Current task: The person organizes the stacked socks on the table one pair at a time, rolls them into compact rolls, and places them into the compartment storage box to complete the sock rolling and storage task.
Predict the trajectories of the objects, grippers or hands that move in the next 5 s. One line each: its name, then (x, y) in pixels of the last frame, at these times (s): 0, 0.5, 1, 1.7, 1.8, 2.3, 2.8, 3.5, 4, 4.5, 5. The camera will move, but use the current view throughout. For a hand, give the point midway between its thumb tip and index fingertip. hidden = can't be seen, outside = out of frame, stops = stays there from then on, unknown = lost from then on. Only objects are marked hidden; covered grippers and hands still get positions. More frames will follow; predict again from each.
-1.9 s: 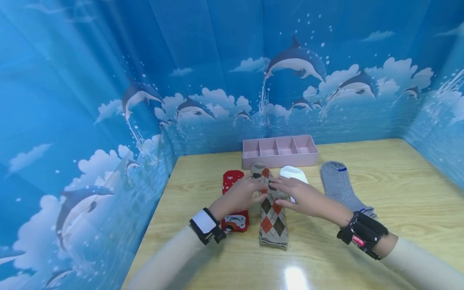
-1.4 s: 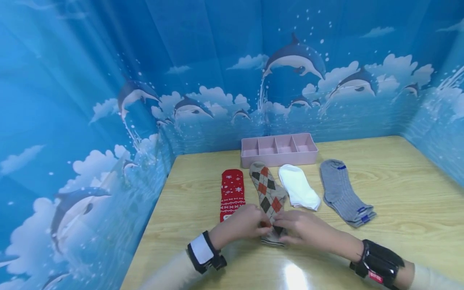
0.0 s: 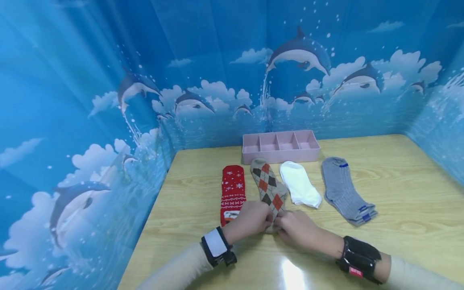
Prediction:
right hand: (279, 231) (278, 228) (275, 221) (275, 219) (275, 219) (276, 220) (278, 220) (275, 214) (279, 217) (277, 219) (276, 213)

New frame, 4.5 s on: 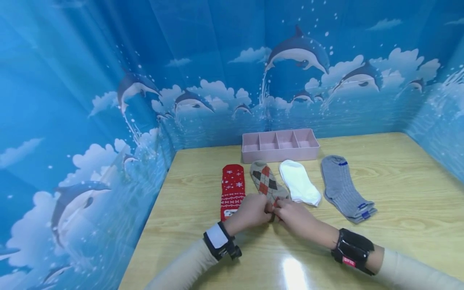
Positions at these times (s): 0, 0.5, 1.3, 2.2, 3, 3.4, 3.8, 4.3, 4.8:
left hand: (271, 218) (268, 219) (268, 216) (270, 217) (272, 213) stops
right hand: (277, 217) (275, 212) (277, 211) (280, 211) (277, 210) (274, 208) (275, 206) (275, 204) (274, 208)

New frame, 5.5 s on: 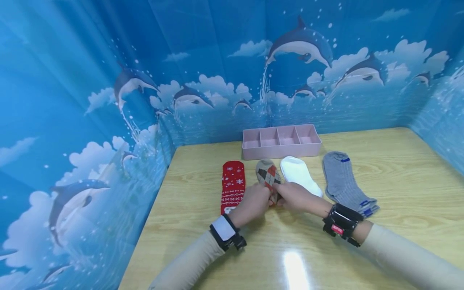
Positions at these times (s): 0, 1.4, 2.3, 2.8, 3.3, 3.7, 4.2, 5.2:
left hand: (270, 202) (270, 197) (269, 200) (269, 198) (267, 200) (267, 198) (266, 199) (267, 192)
right hand: (276, 200) (282, 201) (278, 198) (277, 195) (279, 200) (280, 200) (275, 199) (276, 189)

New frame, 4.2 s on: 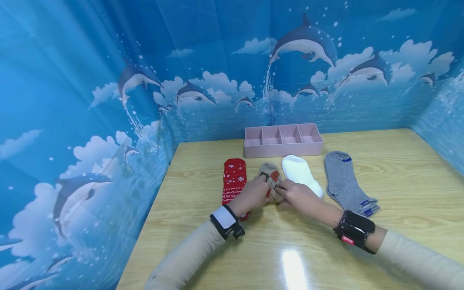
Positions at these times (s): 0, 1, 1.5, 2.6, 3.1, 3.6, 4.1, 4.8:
left hand: (267, 197) (268, 190) (266, 192) (264, 188) (265, 192) (266, 186) stops
right hand: (276, 197) (277, 187) (279, 185) (279, 188) (276, 189) (274, 180) (273, 185) (273, 180)

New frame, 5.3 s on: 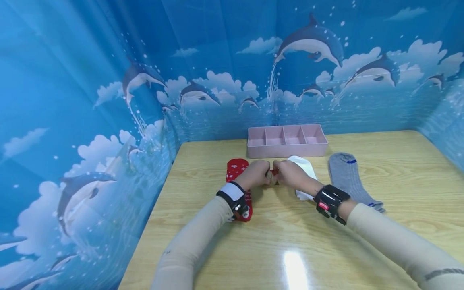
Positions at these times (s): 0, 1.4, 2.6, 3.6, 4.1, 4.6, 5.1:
brown argyle pair of socks: (273, 176) (271, 173) (272, 171) (291, 129) (315, 118) (311, 127) (306, 132)
left hand: (268, 179) (267, 180) (267, 178) (262, 138) (248, 144) stops
right hand: (277, 175) (276, 176) (272, 178) (298, 137) (317, 127) (312, 136) (308, 135)

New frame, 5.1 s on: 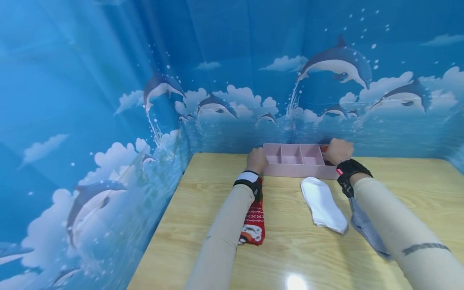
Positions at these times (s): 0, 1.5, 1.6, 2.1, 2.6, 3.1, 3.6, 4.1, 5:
brown argyle pair of socks: (326, 151) (327, 155) (327, 155) (329, 156) stops
left hand: (263, 159) (263, 157) (263, 159) (260, 154) (253, 198) (242, 236) (241, 240) (244, 228) (245, 223)
right hand: (327, 154) (325, 154) (326, 154) (319, 146) (270, 187) (254, 239) (254, 239) (251, 231) (251, 225)

